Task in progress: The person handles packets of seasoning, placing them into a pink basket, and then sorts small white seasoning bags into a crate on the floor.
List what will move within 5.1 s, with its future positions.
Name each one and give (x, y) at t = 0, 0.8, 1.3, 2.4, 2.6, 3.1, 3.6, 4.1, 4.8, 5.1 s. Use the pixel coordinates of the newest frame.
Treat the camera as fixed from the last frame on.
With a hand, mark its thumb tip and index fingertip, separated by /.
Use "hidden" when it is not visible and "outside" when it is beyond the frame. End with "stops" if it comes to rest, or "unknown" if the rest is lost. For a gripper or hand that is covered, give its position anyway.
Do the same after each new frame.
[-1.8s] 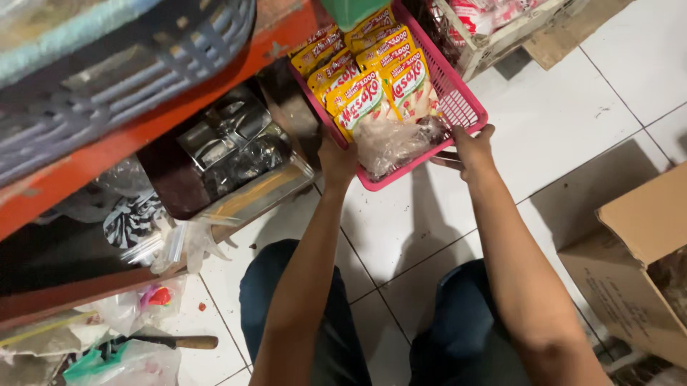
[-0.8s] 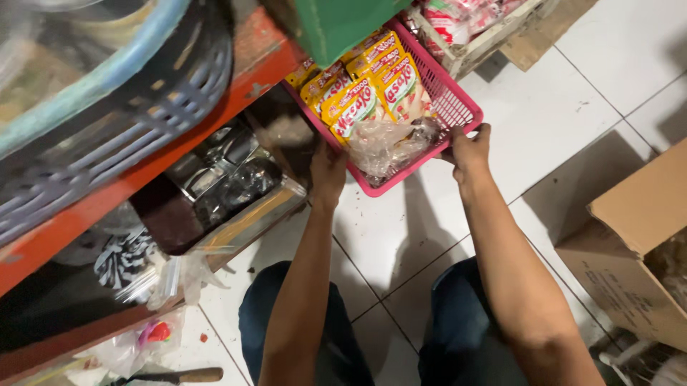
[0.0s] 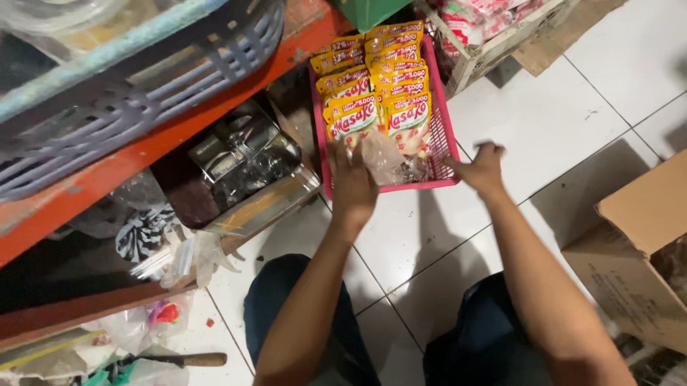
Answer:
pink basket of yellow seasoning packets: (381, 116) (413, 137) (422, 150) (398, 110) (382, 106) (361, 88) (356, 80) (317, 103) (283, 111) (282, 124)
left hand: (365, 170)/(358, 142) (411, 197)/(406, 191) (405, 204)/(390, 194) (393, 194)/(385, 161) (379, 180)/(370, 154) (363, 172)/(364, 148) (390, 133)/(379, 97) (385, 113)/(390, 69) (374, 123)/(360, 77) (365, 114)/(352, 67)
right hand: (453, 153)/(476, 141) (462, 151)/(470, 134) (477, 166)/(486, 148) (404, 154)/(427, 144) (390, 147)/(413, 134) (381, 133)/(401, 118) (386, 106)/(396, 107) (396, 91)/(417, 81) (442, 113)/(468, 86) (438, 105)/(458, 74)

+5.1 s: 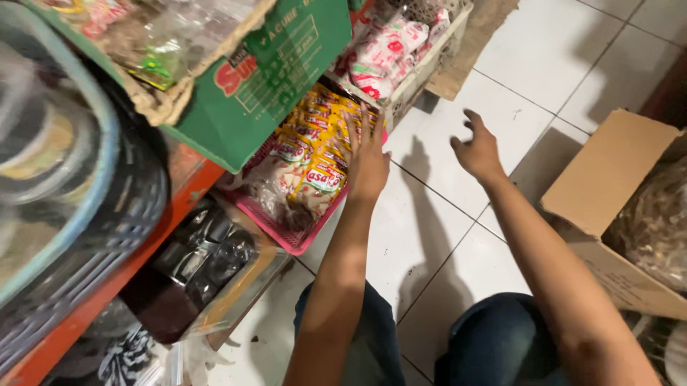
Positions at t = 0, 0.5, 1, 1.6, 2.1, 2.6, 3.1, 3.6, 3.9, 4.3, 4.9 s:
pink basket of yellow seasoning packets: (301, 172) (320, 170) (332, 164) (339, 164) (347, 161) (344, 161) (367, 254) stops
cream plastic crate: (399, 56) (426, 69) (445, 72) (451, 82) (457, 88) (463, 90) (458, 99) (478, 124) (517, 184) stops
white Ajinomoto bag: hidden hidden hidden (423, 87) (423, 87) (423, 87) (423, 87) (423, 87) (423, 87) (423, 87) (441, 156)
left hand: (390, 155)/(380, 109) (378, 162)/(377, 124) (386, 167)/(371, 127) (383, 164)/(364, 126) (381, 157)/(362, 122) (377, 155)/(351, 124) (422, 165)/(413, 132) (416, 151)/(407, 114) (426, 152)/(410, 118) (416, 158)/(401, 124) (429, 169)/(419, 137)
right hand: (453, 141)/(469, 112) (414, 114)/(411, 104) (438, 122)/(432, 111) (463, 146)/(454, 133) (464, 179)/(457, 165) (483, 186)/(476, 176) (460, 205)/(453, 181) (471, 182)/(466, 161) (475, 158)/(474, 151) (494, 144)/(490, 138) (446, 154)/(458, 155)

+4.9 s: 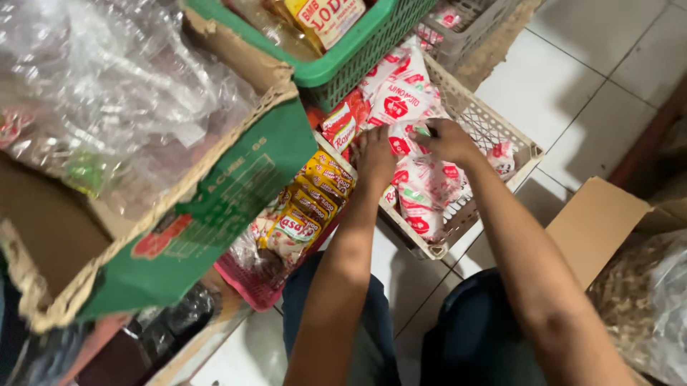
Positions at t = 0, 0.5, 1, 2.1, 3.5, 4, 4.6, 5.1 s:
white Ajinomoto bag: (406, 143) (430, 140) (417, 133) (410, 138) (383, 123) (378, 115) (391, 121) (426, 118)
left hand: (400, 157)/(384, 126) (405, 128)/(409, 129) (404, 113)/(405, 101) (395, 115)/(394, 121) (352, 102)/(353, 97) (355, 94)/(358, 95) (363, 93)/(366, 91) (389, 84)/(393, 83)
right hand: (415, 140)/(429, 138) (461, 133)/(452, 133) (450, 145)/(448, 136) (427, 127)/(422, 122) (408, 95)/(405, 88) (396, 85)/(401, 76) (425, 102)/(424, 97) (447, 125)/(442, 109)

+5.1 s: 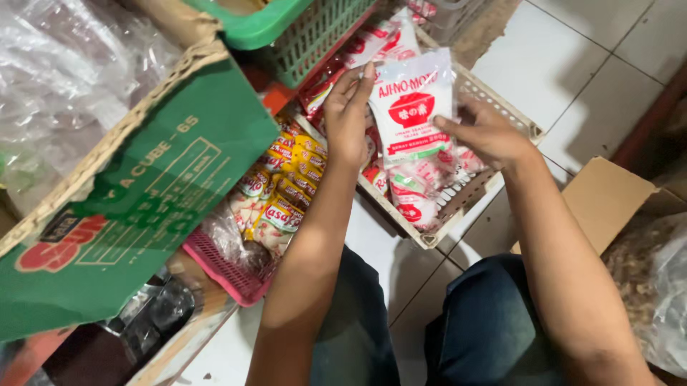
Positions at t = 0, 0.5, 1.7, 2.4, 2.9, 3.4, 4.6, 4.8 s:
white Ajinomoto bag: (412, 107) (404, 85) (363, 121) (347, 126) (329, 132) stops
white Ajinomoto bag: hidden (415, 157) (431, 128) (417, 87) (440, 116) (424, 146) (382, 130) (379, 132)
left hand: (368, 72)/(375, 70) (403, 106)/(388, 79) (361, 124)/(349, 103) (406, 115)/(386, 104) (409, 121)/(393, 84) (405, 127)/(404, 112) (358, 95)/(355, 92) (356, 94)/(352, 92)
right hand: (439, 114)/(434, 97) (425, 130)/(419, 98) (444, 106)/(446, 107) (465, 70)/(463, 77) (453, 103)/(457, 81) (437, 120)/(433, 101) (438, 95)/(432, 87) (439, 90)/(427, 85)

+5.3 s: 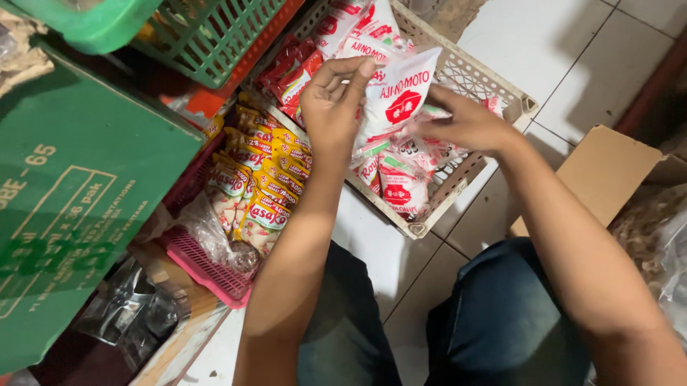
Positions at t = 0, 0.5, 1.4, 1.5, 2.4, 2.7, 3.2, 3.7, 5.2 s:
white Ajinomoto bag: (397, 102) (358, 114) (370, 111) (370, 111) (370, 111) (370, 111) (370, 111) hidden hidden
white Ajinomoto bag: (444, 112) (444, 112) (448, 103) (466, 96) (453, 86) (475, 119) (452, 110) (418, 110) (336, 81)
left hand: (368, 68)/(367, 64) (331, 100)/(306, 72) (420, 136)/(428, 76) (423, 138)/(425, 79) (417, 106)/(413, 76) (410, 141)/(451, 119) (392, 85)/(389, 84) (371, 80)/(362, 83) (333, 75)/(281, 43)
right hand: (414, 124)/(410, 90) (390, 135)/(385, 110) (473, 82)/(474, 82) (493, 72)/(492, 76) (458, 106)/(449, 84) (463, 87)/(450, 76) (445, 101)/(440, 70) (459, 86)/(448, 72) (352, 106)/(362, 64)

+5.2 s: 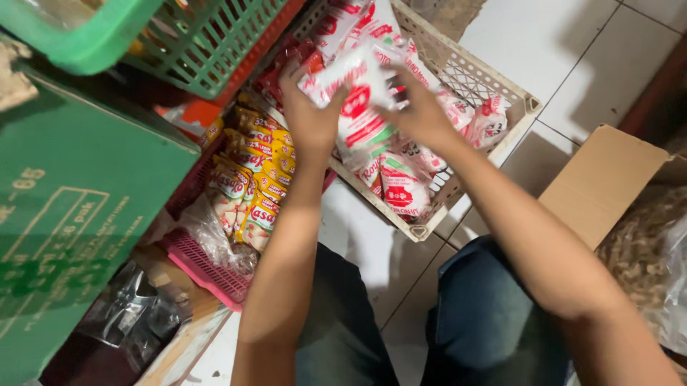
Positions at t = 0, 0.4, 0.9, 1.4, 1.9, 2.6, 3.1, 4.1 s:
white Ajinomoto bag: (356, 104) (325, 105) (328, 74) stops
white Ajinomoto bag: (421, 143) (421, 143) (421, 143) (434, 71) (383, 89) (314, 78) (312, 57) (331, 63)
white Ajinomoto bag: (424, 93) (424, 93) (424, 93) (424, 93) (393, 82) (372, 74) (439, 49) (350, 105)
left hand: (347, 84)/(295, 53) (366, 113)/(334, 66) (381, 117)/(369, 71) (381, 102)/(363, 59) (372, 93)/(365, 75) (290, 81)/(278, 68) (284, 53)/(279, 48) (315, 60)/(315, 58)
right hand: (368, 116)/(377, 72) (420, 81)/(422, 69) (375, 115)/(412, 68) (432, 81)/(450, 59) (428, 46)/(424, 41) (394, 91)/(401, 84) (475, 52)/(485, 56) (381, 126)/(364, 98)

